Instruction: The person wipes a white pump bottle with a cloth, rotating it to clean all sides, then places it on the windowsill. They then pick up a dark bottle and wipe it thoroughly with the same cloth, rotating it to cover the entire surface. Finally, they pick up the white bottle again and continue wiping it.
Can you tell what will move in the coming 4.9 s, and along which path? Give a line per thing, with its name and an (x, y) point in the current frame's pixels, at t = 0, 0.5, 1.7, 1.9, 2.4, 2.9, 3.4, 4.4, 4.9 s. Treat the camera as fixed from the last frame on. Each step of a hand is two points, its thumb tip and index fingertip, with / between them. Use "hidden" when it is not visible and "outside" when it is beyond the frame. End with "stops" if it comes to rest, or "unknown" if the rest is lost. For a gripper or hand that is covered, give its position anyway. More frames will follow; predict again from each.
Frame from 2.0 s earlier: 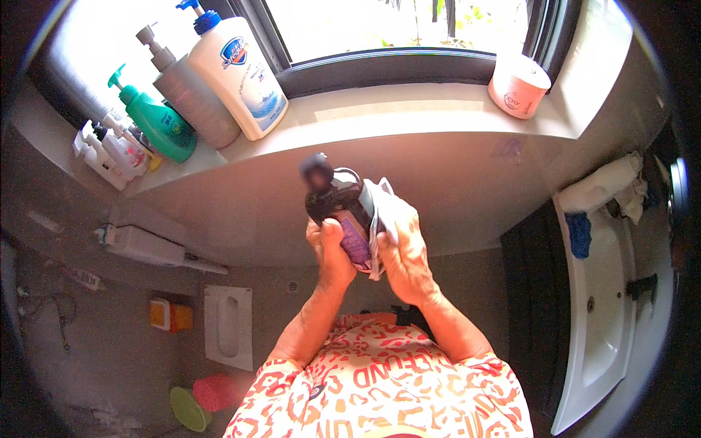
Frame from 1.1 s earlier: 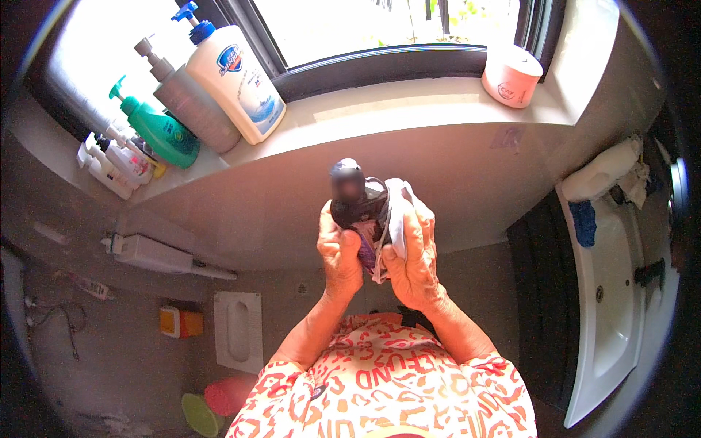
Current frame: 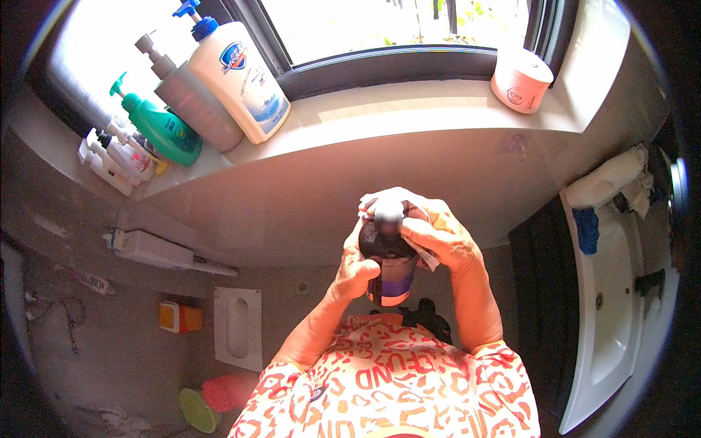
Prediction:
dark bottle with purple label: (389, 252) (378, 233) (372, 230) (351, 213) (350, 218) (356, 218) (371, 238) (385, 256) (343, 225)
light gray cloth: (403, 214) (397, 207) (388, 198) (374, 208) (388, 228) (392, 209) (395, 211) (404, 226) (375, 235)
left hand: (375, 265)/(385, 216) (386, 243)/(370, 212) (342, 232)/(364, 204) (332, 225)/(356, 202) (302, 219)/(328, 197) (313, 217)/(341, 197) (329, 238)/(359, 216) (352, 267)/(379, 219) (294, 235)/(339, 202)
right hand: (399, 228)/(379, 210) (380, 211)/(380, 187) (394, 197)/(373, 185) (361, 238)/(374, 193) (391, 216)/(377, 207) (389, 241)/(403, 188) (388, 197)/(377, 184) (402, 218)/(372, 212) (371, 248)/(373, 217)

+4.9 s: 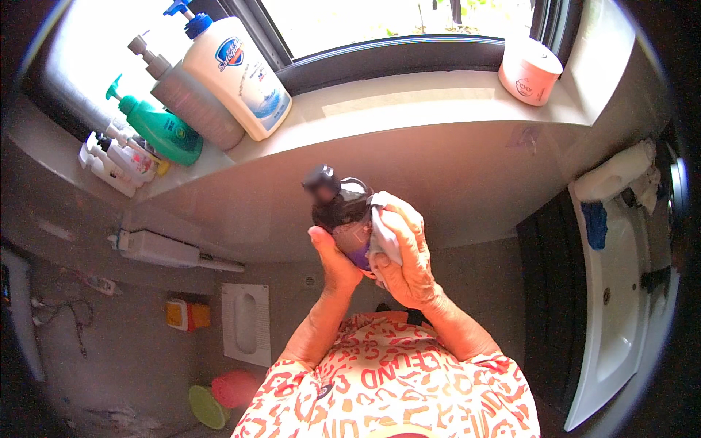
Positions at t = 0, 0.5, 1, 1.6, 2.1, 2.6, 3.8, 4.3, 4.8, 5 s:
dark bottle with purple label: (350, 222) (364, 209) (348, 222) (352, 231) (338, 218) (364, 242) (339, 219) (329, 228) (330, 233) (352, 243)
light gray cloth: (383, 234) (404, 240) (393, 236) (385, 220) (350, 245) (395, 233) (390, 242) (372, 236) (356, 245) (387, 233)
left hand: (300, 234)/(346, 198) (308, 223)/(331, 188) (307, 235)/(339, 200) (331, 250)/(355, 214) (356, 233)/(350, 212) (332, 253)/(354, 214) (312, 239)/(326, 204) (294, 245)/(342, 208) (303, 258)/(343, 219) (319, 258)/(347, 221)
right hand: (379, 248)/(381, 216) (416, 223)/(413, 206) (388, 219)/(380, 202) (377, 235)/(373, 199) (347, 253)/(350, 222) (384, 200)/(362, 194) (388, 237)/(387, 215) (368, 261)/(363, 222) (360, 265)/(348, 236) (379, 230)/(370, 200)

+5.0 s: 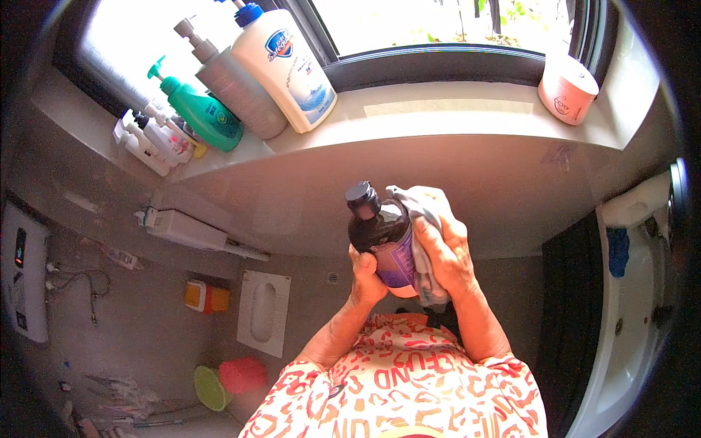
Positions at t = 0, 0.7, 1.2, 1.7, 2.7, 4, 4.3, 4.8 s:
dark bottle with purple label: (384, 243) (390, 240) (361, 231) (349, 227) (361, 245) (336, 244) (343, 247) (343, 258)
light gray cloth: (422, 235) (427, 230) (393, 235) (372, 257) (394, 240) (392, 262) (403, 266) (385, 267)
left hand: (352, 254)/(382, 221) (352, 251)/(385, 214) (327, 245)/(371, 216) (311, 249)/(357, 216) (349, 261)/(361, 223) (300, 262)/(322, 225) (301, 267)/(320, 227) (355, 278)/(334, 234)
right hand: (414, 232)/(409, 202) (418, 225)/(411, 202) (392, 260)/(382, 224) (381, 272)/(362, 248) (391, 256)/(379, 222) (388, 274)/(384, 240) (401, 255)/(388, 230) (384, 281)/(371, 242)

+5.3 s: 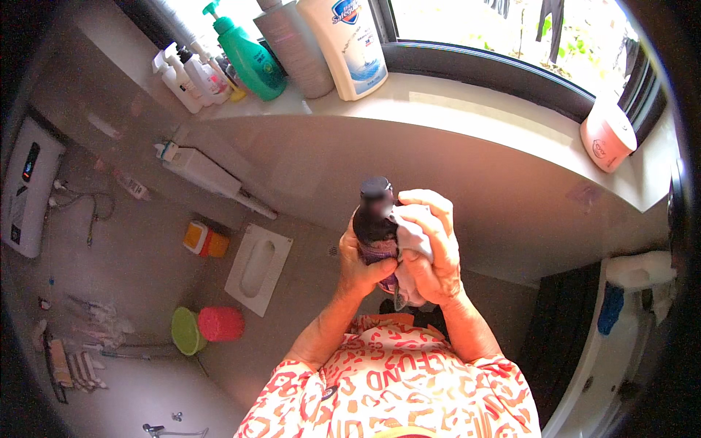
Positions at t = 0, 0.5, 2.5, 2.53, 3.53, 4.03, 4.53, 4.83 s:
dark bottle with purple label: (377, 235) (370, 225) (360, 208) (357, 208) (308, 200) (295, 200) (299, 201) (319, 211)
light gray cloth: (412, 243) (404, 221) (401, 220) (400, 221) (373, 233) (362, 211) (369, 254) (391, 238)
left hand: (394, 263)/(380, 211) (380, 249)/(380, 206) (367, 231)/(362, 195) (363, 230)/(359, 195) (261, 213)/(311, 172) (247, 211)/(296, 173) (250, 214)/(300, 175) (269, 217)/(316, 178)
right hand: (403, 249)/(401, 213) (399, 229)/(399, 192) (394, 229)/(395, 194) (392, 230)/(394, 196) (360, 253)/(368, 216) (357, 239)/(370, 189) (362, 272)/(361, 241) (392, 234)/(389, 210)

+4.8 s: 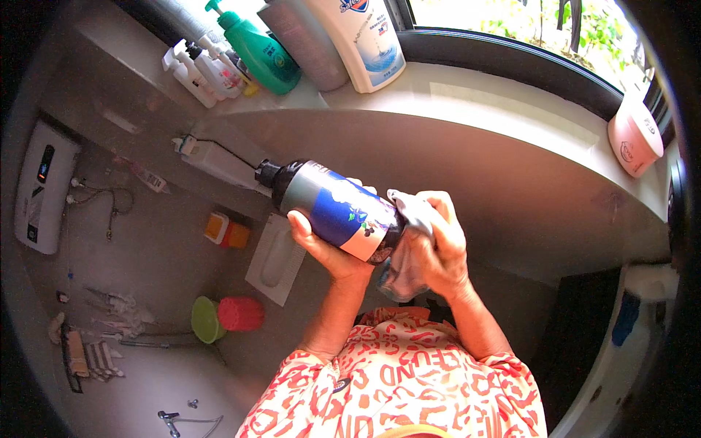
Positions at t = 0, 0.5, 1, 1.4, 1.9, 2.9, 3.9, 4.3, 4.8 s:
dark bottle with purple label: (333, 210) (344, 212) (355, 210) (365, 220) (370, 225) (391, 239) (388, 223) (383, 215) (393, 219)
light gray cloth: (407, 241) (403, 248) (400, 260) (426, 224) (410, 222) (420, 224) (422, 208) (415, 224) (422, 213)
left hand: (280, 216)/(330, 175) (296, 217)/(349, 178) (308, 218)/(370, 183) (312, 224)/(369, 189) (328, 232)/(382, 202) (380, 254)/(402, 212) (349, 220)/(394, 195) (339, 213)/(382, 192) (370, 217)/(399, 201)
right hand: (409, 236)/(406, 211) (412, 266)/(390, 233) (411, 278)/(386, 259) (425, 248)/(410, 221) (417, 246)/(393, 217) (410, 257)/(404, 222) (429, 230)/(412, 192) (428, 245)/(406, 215) (431, 238)/(410, 207)

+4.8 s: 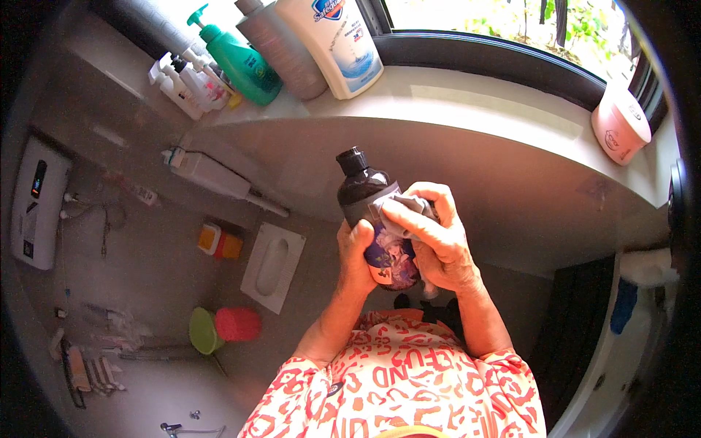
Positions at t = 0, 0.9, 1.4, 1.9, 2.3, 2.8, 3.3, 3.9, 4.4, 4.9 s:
dark bottle with purple label: (376, 222) (371, 227) (385, 233) (373, 224) (375, 236) (360, 226) (377, 223) (392, 243) (365, 220) (363, 228)
light gray cloth: (403, 215) (402, 234) (407, 207) (390, 249) (410, 212) (400, 273) (404, 234) (432, 221) (388, 261) (409, 226)
left hand: (352, 222)/(381, 204) (337, 226)/(378, 207) (364, 239)/(391, 211) (339, 236)/(375, 219) (337, 242)/(376, 206) (319, 229)/(369, 205) (343, 221)/(370, 200) (388, 267)/(383, 203) (339, 234)/(379, 207) (325, 241)/(365, 199)
right hand: (414, 238)/(389, 210) (416, 254)/(386, 232) (422, 228)/(394, 196) (392, 271)/(371, 252) (415, 234)/(396, 196) (413, 287)/(382, 277) (413, 258)/(389, 228) (431, 223)/(412, 189) (395, 279)/(374, 258) (401, 229)/(392, 194)

